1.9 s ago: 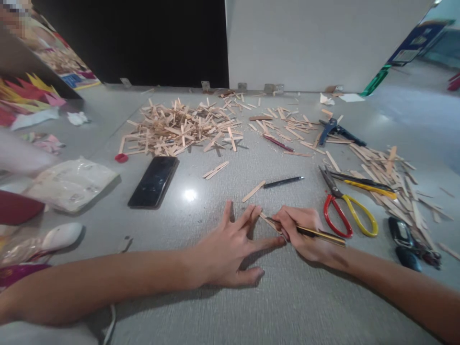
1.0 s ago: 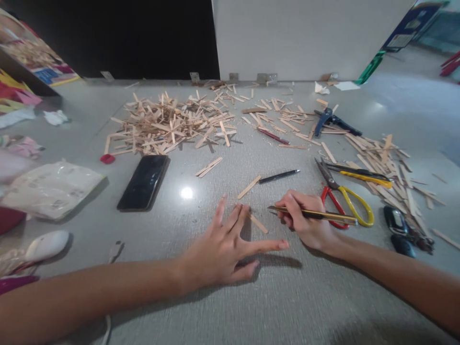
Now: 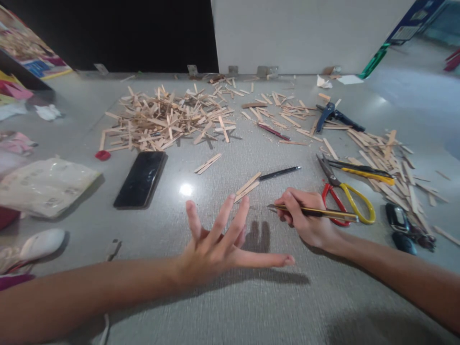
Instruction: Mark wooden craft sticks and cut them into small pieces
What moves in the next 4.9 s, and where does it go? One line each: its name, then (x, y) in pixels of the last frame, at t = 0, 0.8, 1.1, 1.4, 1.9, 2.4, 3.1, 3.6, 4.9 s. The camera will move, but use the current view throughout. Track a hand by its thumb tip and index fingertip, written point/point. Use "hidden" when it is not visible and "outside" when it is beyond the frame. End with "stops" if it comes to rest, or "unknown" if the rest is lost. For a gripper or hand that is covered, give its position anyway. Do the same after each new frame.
marked wooden craft stick: (247, 192) (247, 192) (247, 192) (247, 192) (247, 192) (247, 192) (247, 192) (249, 189) (264, 194)
left hand: (252, 234)/(298, 265) (250, 236)/(289, 285) (249, 233)/(289, 284) (240, 227)/(294, 263) (253, 236)/(280, 233) (245, 226)/(259, 220) (235, 224)/(269, 219) (233, 209)/(250, 191) (235, 207)/(239, 201)
right hand: (279, 191)/(280, 215) (278, 192)/(280, 216) (278, 192)/(281, 216) (278, 192)/(280, 216) (277, 192)/(281, 218) (277, 192)/(281, 216) (277, 192)/(281, 218) (276, 192)/(283, 218) (270, 197)/(266, 202)

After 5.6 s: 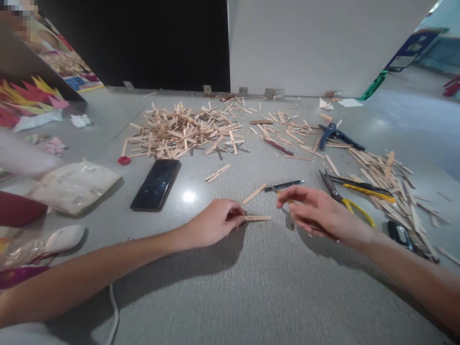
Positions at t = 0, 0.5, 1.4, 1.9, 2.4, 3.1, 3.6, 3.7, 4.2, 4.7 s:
yellow and black craft knife: (298, 206) (270, 221) (265, 222) (264, 221) (264, 219) (262, 216) (260, 215) (260, 218) (259, 221) (266, 209)
marked wooden craft stick: (257, 218) (258, 220) (257, 219) (257, 220) (257, 217) (256, 216) (254, 214) (255, 215) (257, 214) (252, 203)
left hand: (245, 218)/(243, 227) (244, 217)/(242, 232) (244, 220)/(240, 234) (245, 220)/(243, 234) (247, 219)/(241, 233) (244, 218)/(238, 234) (243, 218)/(240, 234) (243, 219)/(239, 235) (248, 221)/(238, 235) (255, 212)/(255, 211)
right hand: (286, 205)/(272, 202) (291, 228)/(275, 229) (297, 231)/(270, 217) (285, 222)/(277, 226) (288, 223)/(279, 227) (280, 212)/(276, 219) (278, 212)/(275, 219) (281, 214)/(276, 220) (280, 217)/(275, 221) (263, 213)/(267, 226)

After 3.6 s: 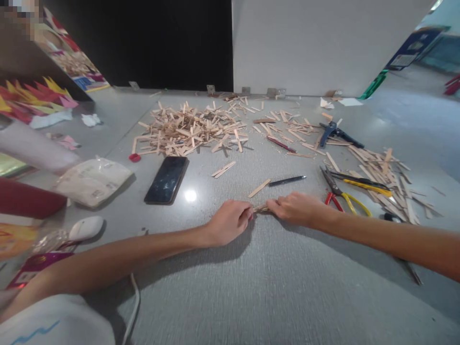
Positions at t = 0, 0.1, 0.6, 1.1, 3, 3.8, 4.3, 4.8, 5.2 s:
yellow and black craft knife: (264, 209) (265, 211) (264, 214) (272, 201) (264, 208) (278, 201) (268, 204) (265, 206) (272, 193)
marked wooden craft stick: (259, 207) (261, 207) (263, 207) (259, 196) (249, 188) (257, 193) (256, 191) (256, 192) (254, 189)
left hand: (249, 211)/(247, 226) (249, 211)/(246, 226) (254, 214)/(245, 226) (262, 204)/(260, 204) (246, 204)/(246, 213) (249, 209)/(250, 216) (246, 210)/(247, 217) (245, 208)/(247, 216) (254, 200)/(256, 197)
right hand: (281, 206)/(279, 212) (285, 207)/(280, 213) (284, 210)/(279, 214) (269, 205)/(272, 217) (255, 217)/(269, 227) (276, 206)/(300, 219) (258, 215)/(282, 227) (259, 214)/(273, 230) (274, 200)/(276, 210)

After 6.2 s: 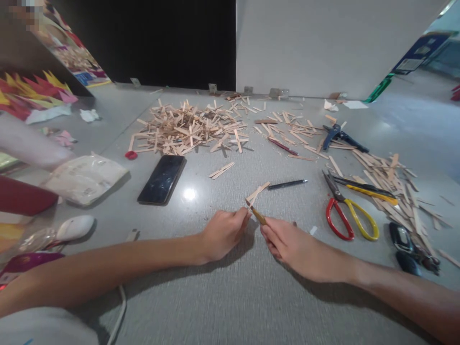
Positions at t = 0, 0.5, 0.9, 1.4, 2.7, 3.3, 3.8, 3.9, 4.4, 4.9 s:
yellow and black craft knife: (260, 218) (269, 210) (263, 214) (266, 218) (287, 182) (268, 209) (265, 208) stops
marked wooden craft stick: (253, 201) (256, 198) (255, 208) (255, 211) (247, 208) (256, 203) stops
left hand: (247, 215)/(244, 226) (265, 220)/(258, 192) (272, 225)/(258, 206) (267, 236)/(256, 212) (257, 198)/(253, 211) (250, 197)/(245, 206) (242, 197)/(243, 212) (246, 199)/(245, 212) stops
right hand: (258, 229)/(268, 241) (270, 215)/(272, 231) (259, 217)/(262, 238) (268, 220)/(282, 240) (289, 189)/(280, 198) (282, 217)/(263, 210) (283, 217)/(262, 208) (284, 219)/(263, 210) (287, 219)/(262, 211) (291, 219)/(262, 213)

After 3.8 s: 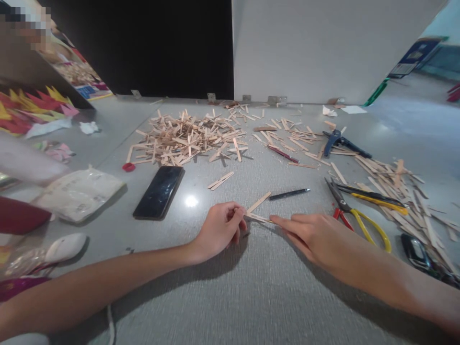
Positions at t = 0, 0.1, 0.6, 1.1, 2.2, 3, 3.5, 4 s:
yellow and black craft knife: (268, 221) (267, 221) (268, 222) (267, 223) (266, 223) (263, 218) (259, 218) (259, 213)
left hand: (243, 209)/(245, 226) (247, 211)/(246, 225) (249, 214)/(244, 228) (247, 213)/(246, 227) (250, 214)/(243, 229) stops
right hand: (287, 231)/(265, 221) (289, 233)/(265, 222) (292, 233)/(264, 224) (295, 233)/(265, 226) (288, 230)/(277, 230) (289, 223)/(278, 226) (285, 217)/(276, 220) (280, 211)/(275, 217)

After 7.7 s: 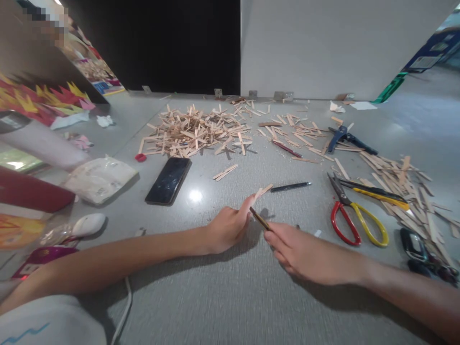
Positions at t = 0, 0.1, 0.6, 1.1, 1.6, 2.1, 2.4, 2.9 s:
yellow and black craft knife: (262, 222) (263, 221) (278, 199) (267, 215) (267, 217) (262, 219) (265, 209) (261, 215)
left hand: (248, 214)/(256, 197) (251, 214)/(257, 194) (254, 202)/(254, 191) (248, 213)/(250, 221) (248, 216)/(248, 223) (249, 212)/(248, 221) (246, 215)/(251, 220) (239, 227)/(249, 227)
right hand: (257, 243)/(260, 249) (258, 240)/(259, 250) (283, 206)/(281, 222) (262, 231)/(261, 240) (260, 229)/(268, 240) (253, 233)/(255, 241) (259, 211)/(268, 230) (255, 221)/(252, 236)

